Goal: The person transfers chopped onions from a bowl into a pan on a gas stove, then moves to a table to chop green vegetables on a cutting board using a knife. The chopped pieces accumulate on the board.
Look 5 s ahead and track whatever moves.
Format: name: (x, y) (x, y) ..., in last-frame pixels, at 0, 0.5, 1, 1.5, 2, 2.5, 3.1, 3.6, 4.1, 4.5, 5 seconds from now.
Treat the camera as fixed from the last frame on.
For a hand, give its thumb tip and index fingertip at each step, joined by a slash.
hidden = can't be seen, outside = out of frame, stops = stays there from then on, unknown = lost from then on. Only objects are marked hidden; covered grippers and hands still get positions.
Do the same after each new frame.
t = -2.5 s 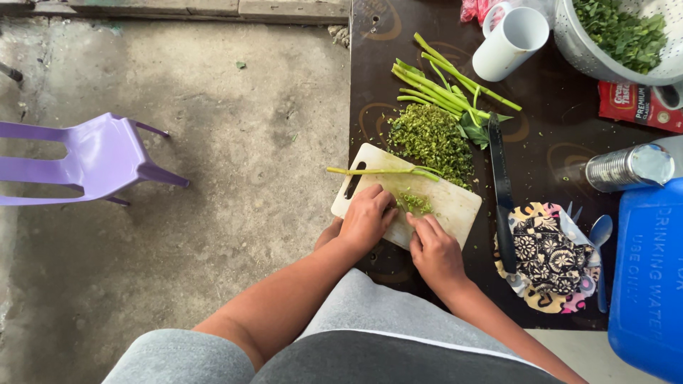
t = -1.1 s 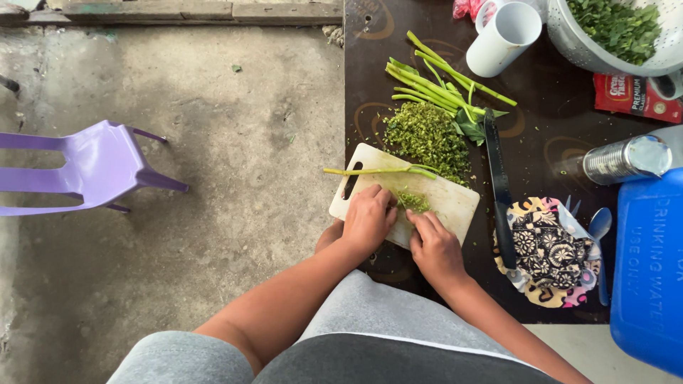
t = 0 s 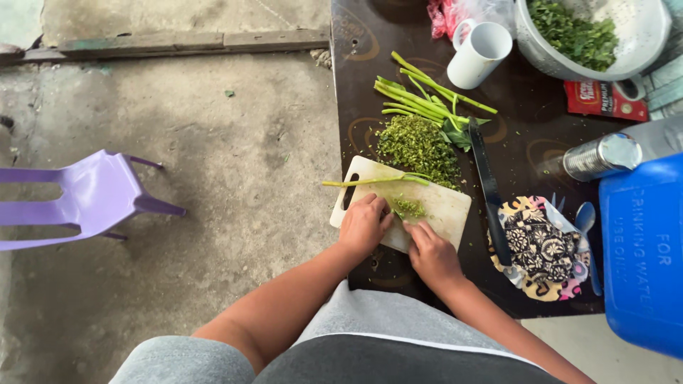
small kitchen knife: (400, 219) (407, 214) (409, 204) (403, 207) (399, 213) (394, 211) (399, 208) (402, 212) (397, 208) (406, 208) (402, 205)
right hand: (412, 242)/(403, 224) (418, 235)/(412, 219) (422, 219)/(414, 206) (418, 222)/(407, 208) (416, 234)/(405, 217) (407, 229)/(397, 213) (415, 226)/(405, 213) (417, 230)/(406, 214) (410, 225)/(399, 211) (421, 226)/(412, 213) (415, 226)/(404, 209)

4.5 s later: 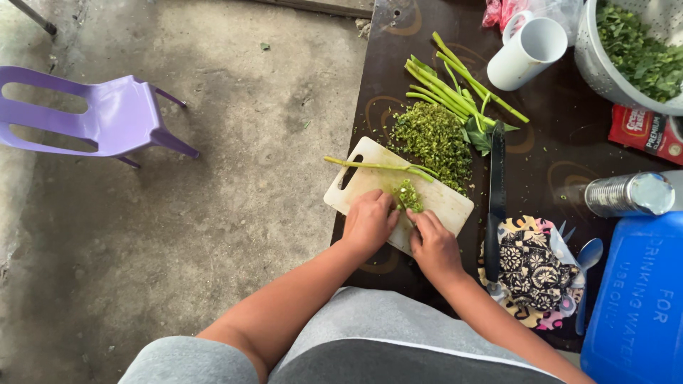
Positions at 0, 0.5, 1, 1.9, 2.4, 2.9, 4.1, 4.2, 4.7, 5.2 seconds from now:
left hand: (396, 213)/(390, 208) (397, 211)/(393, 207) (396, 213)/(391, 209) (393, 212)/(388, 210) (392, 214)/(388, 210) (392, 214)/(387, 211) (391, 215)/(386, 213) (391, 214)/(385, 213) (391, 216)/(386, 214) (399, 196)/(389, 194)
right hand: (416, 230)/(409, 214) (410, 228)/(403, 209) (414, 236)/(406, 220) (409, 237)/(401, 219) (414, 237)/(408, 222) (408, 235)/(401, 216) (407, 234)/(398, 219) (405, 232)/(397, 215) (407, 241)/(402, 225) (415, 236)/(410, 219)

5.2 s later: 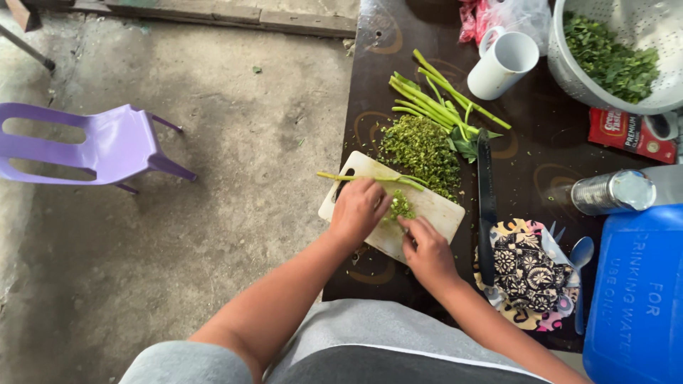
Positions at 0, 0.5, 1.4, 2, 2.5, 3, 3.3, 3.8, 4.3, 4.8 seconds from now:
small kitchen knife: (397, 218) (397, 212) (399, 208) (397, 212) (388, 202) (390, 206) (390, 207) (385, 203) (388, 209) (390, 214)
long forked green stalk: (371, 178) (369, 176) (362, 221) (361, 223) (360, 226) (357, 235) (356, 237) (356, 243) (356, 242) (351, 249)
left hand: (390, 199)/(380, 198) (374, 181)/(383, 166) (384, 213)/(382, 205) (385, 212)/(381, 205) (383, 208)/(379, 204) (382, 206)/(378, 203) (382, 207)/(377, 204) (381, 206)/(376, 204) (381, 207)/(377, 204) (375, 215)/(372, 206)
right hand: (407, 237)/(401, 221) (405, 232)/(400, 216) (408, 228)/(401, 210) (405, 234)/(397, 215) (397, 224)/(391, 206) (398, 226)/(392, 209) (400, 228)/(392, 209) (394, 224)/(386, 207) (397, 230)/(390, 215) (401, 234)/(392, 218)

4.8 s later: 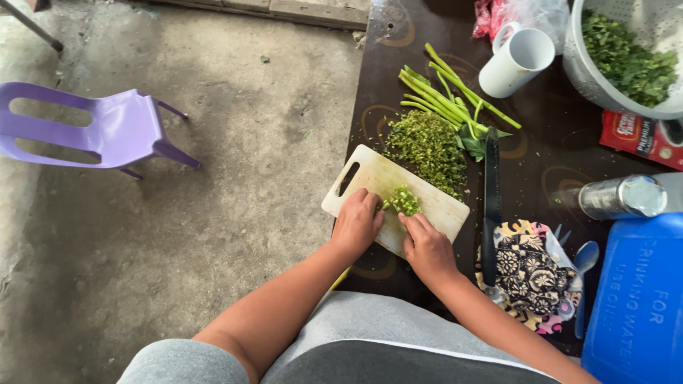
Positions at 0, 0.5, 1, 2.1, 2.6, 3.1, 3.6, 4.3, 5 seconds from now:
right hand: (408, 233)/(401, 216) (401, 224)/(395, 208) (402, 229)/(395, 211) (406, 236)/(398, 218) (398, 224)/(393, 208) (404, 229)/(398, 212) (408, 238)/(402, 222) stops

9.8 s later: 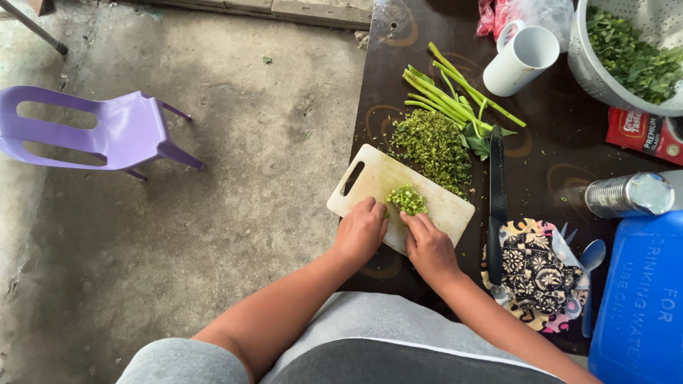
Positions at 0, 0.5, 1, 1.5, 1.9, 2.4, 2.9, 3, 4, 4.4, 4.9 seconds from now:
small kitchen knife: (399, 211) (393, 210) (386, 202) (397, 202) (390, 197) (390, 196) (394, 206) (392, 206) (393, 208) (394, 212) (400, 211)
left hand: (387, 219)/(382, 211) (389, 209)/(384, 208) (378, 215)/(374, 210) (388, 203)/(385, 197) (387, 201)/(382, 197) (387, 200)/(383, 197) (386, 209)/(382, 205) (386, 209)/(383, 205) (385, 215)/(383, 209) (389, 214)/(385, 211) (392, 213)/(387, 211)
right hand: (411, 232)/(403, 215) (403, 230)/(394, 215) (397, 225)/(390, 208) (406, 225)/(400, 206) (399, 218)/(392, 199) (399, 217)/(392, 199) (402, 228)/(396, 211) (400, 227)/(394, 210) (402, 231)/(395, 211) (404, 234)/(397, 215) (412, 233)/(404, 215)

